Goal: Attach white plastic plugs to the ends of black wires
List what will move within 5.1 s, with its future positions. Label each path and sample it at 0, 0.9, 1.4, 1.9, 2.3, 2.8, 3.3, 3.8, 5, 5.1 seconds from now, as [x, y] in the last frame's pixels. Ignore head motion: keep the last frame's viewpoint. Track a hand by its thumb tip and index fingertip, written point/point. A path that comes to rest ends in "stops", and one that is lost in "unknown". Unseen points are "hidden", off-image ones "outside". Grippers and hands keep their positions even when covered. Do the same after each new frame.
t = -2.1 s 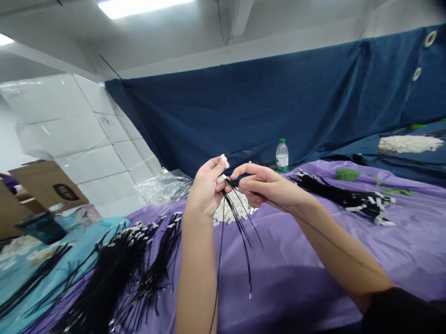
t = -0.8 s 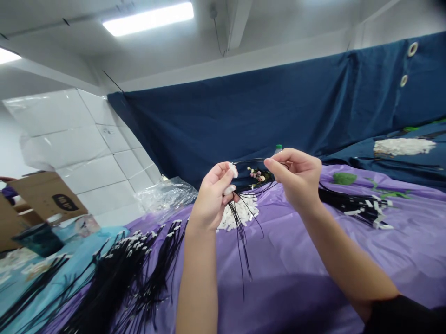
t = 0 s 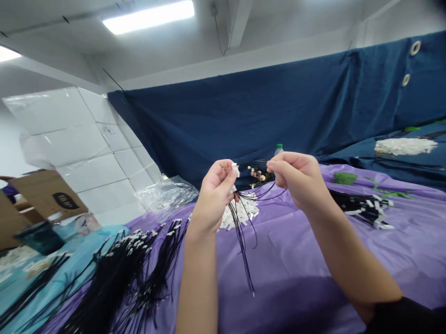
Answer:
bundle of black wires: [239, 199] [243, 202] [249, 202] [232, 196] [232, 197] [231, 194] [233, 194] [241, 198] [244, 201] [246, 202]
white plastic plug: [236, 170] [244, 175] [244, 170] [217, 165] [217, 165] [215, 165] [215, 165] [236, 171] [242, 175] [245, 176]
left hand: [241, 168]/[237, 168] [249, 173]/[248, 174] [247, 168]/[246, 172] [218, 163]/[218, 165] [217, 165]/[217, 165] [217, 165]/[215, 166] [218, 164]/[215, 165] [241, 170]/[240, 172] [247, 173]/[245, 175] [250, 174]/[248, 177]
right hand: [267, 163]/[271, 173] [259, 171]/[252, 175] [257, 167]/[252, 161] [253, 203]/[247, 203] [252, 208]/[246, 203] [303, 134]/[289, 139] [282, 164]/[283, 161] [265, 164]/[267, 168] [259, 173]/[253, 173] [258, 174]/[252, 176]

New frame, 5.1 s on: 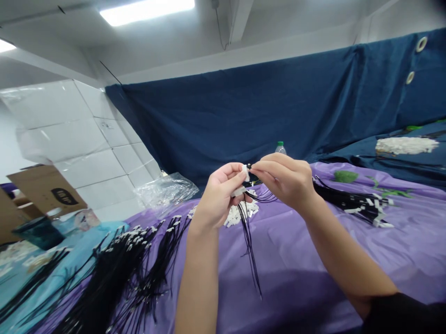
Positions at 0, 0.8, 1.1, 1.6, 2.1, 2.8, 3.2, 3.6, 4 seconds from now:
bundle of black wires: [246, 199] [233, 194] [233, 193] [232, 192] [236, 195] [240, 197] [240, 197] [243, 203] [243, 204]
white plastic plug: [245, 173] [219, 162] [219, 162] [221, 162] [230, 167] [235, 168] [238, 170] [246, 173] [247, 174]
left hand: [251, 170]/[249, 173] [223, 161]/[222, 162] [222, 161]/[221, 162] [225, 161]/[222, 164] [235, 167]/[231, 168] [239, 168]/[237, 167] [243, 170]/[242, 170] [250, 172]/[248, 172] [253, 174]/[249, 173]

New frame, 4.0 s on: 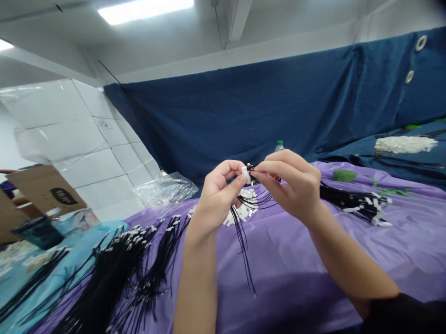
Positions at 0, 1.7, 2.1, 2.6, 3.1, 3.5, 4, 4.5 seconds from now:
bundle of black wires: [242, 203] [231, 199] [228, 198] [217, 192] [228, 195] [246, 197] [246, 214] [247, 218]
white plastic plug: [245, 173] [215, 165] [213, 165] [216, 166] [229, 165] [233, 165] [242, 174] [243, 175]
left hand: [251, 173]/[247, 172] [219, 163]/[215, 166] [219, 165]/[214, 166] [216, 164]/[218, 166] [230, 165]/[230, 168] [239, 163]/[234, 169] [246, 172]/[245, 171] [247, 177]/[247, 173]
right hand: [257, 171]/[254, 174] [231, 204]/[228, 210] [252, 213]/[248, 217] [312, 177]/[295, 177] [384, 158]/[324, 167] [279, 200]/[273, 201] [266, 181]/[267, 190] [267, 182]/[267, 192]

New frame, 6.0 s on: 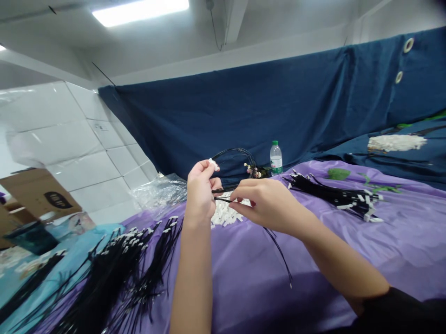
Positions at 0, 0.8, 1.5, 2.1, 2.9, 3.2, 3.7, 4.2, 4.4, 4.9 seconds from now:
bundle of black wires: [229, 195] [230, 196] [237, 198] [238, 199] [242, 203] [243, 204] [243, 203] [230, 194] stops
white plastic plug: [214, 164] [215, 164] [220, 163] [226, 163] [232, 164] [236, 165] [236, 165] [209, 162] [215, 162] [222, 164]
left hand: [217, 163]/[214, 167] [219, 162]/[214, 166] [225, 161]/[220, 164] [229, 163]/[227, 162] [236, 164]/[233, 163] [240, 165]/[237, 164] [240, 164]/[236, 166] [213, 162]/[210, 165] [216, 162]/[215, 165] [222, 163]/[222, 167]
right hand: [234, 202]/[235, 206] [239, 188]/[233, 188] [261, 157]/[261, 158] [255, 169]/[257, 174] [255, 170]/[256, 178] [249, 172]/[246, 173] [247, 170]/[245, 170] [247, 204]/[247, 209] [240, 205]/[235, 205] [241, 216]/[228, 224]

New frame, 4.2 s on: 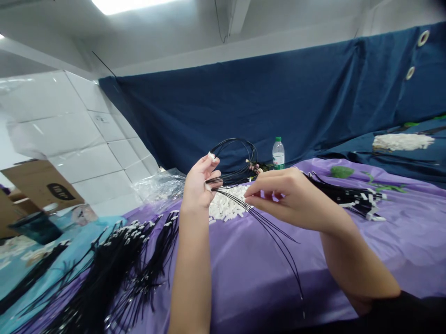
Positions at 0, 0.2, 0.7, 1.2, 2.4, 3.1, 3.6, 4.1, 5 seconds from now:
bundle of black wires: [233, 188] [231, 188] [234, 188] [234, 188] [236, 191] [239, 196] [243, 201] [234, 193] [232, 186]
white plastic plug: [212, 156] [217, 157] [225, 158] [226, 158] [223, 157] [229, 159] [235, 162] [216, 156] [210, 155]
left hand: [216, 156]/[213, 159] [219, 156]/[218, 159] [225, 157]/[225, 161] [226, 158]/[226, 160] [227, 156]/[223, 157] [233, 159]/[232, 159] [240, 161]/[236, 162] [221, 155]/[217, 158] [214, 154]/[210, 157]
right hand: [250, 199]/[251, 203] [243, 199]/[238, 200] [244, 211]/[231, 219] [239, 216]/[233, 220] [256, 174]/[255, 177] [253, 166]/[254, 172] [250, 169]/[249, 175] [253, 174]/[252, 174] [244, 195]/[241, 198]

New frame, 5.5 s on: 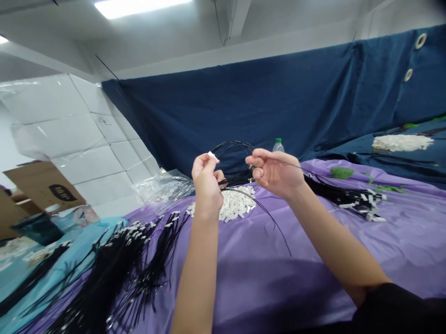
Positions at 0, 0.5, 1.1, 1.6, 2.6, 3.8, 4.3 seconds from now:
bundle of black wires: [236, 186] [242, 188] [246, 188] [248, 188] [249, 191] [252, 198] [251, 198]
white plastic plug: [213, 157] [224, 157] [223, 153] [226, 154] [231, 153] [240, 159] [239, 160]
left hand: [217, 155]/[213, 158] [227, 155]/[223, 159] [227, 153]/[222, 153] [228, 155]/[224, 154] [234, 159]/[231, 153] [244, 158]/[242, 157] [243, 158]/[240, 157]
right hand: [264, 154]/[251, 156] [317, 121]/[295, 139] [272, 164]/[276, 175] [273, 165]/[277, 176] [272, 171]/[275, 182] [260, 163]/[258, 169] [256, 164]/[255, 169]

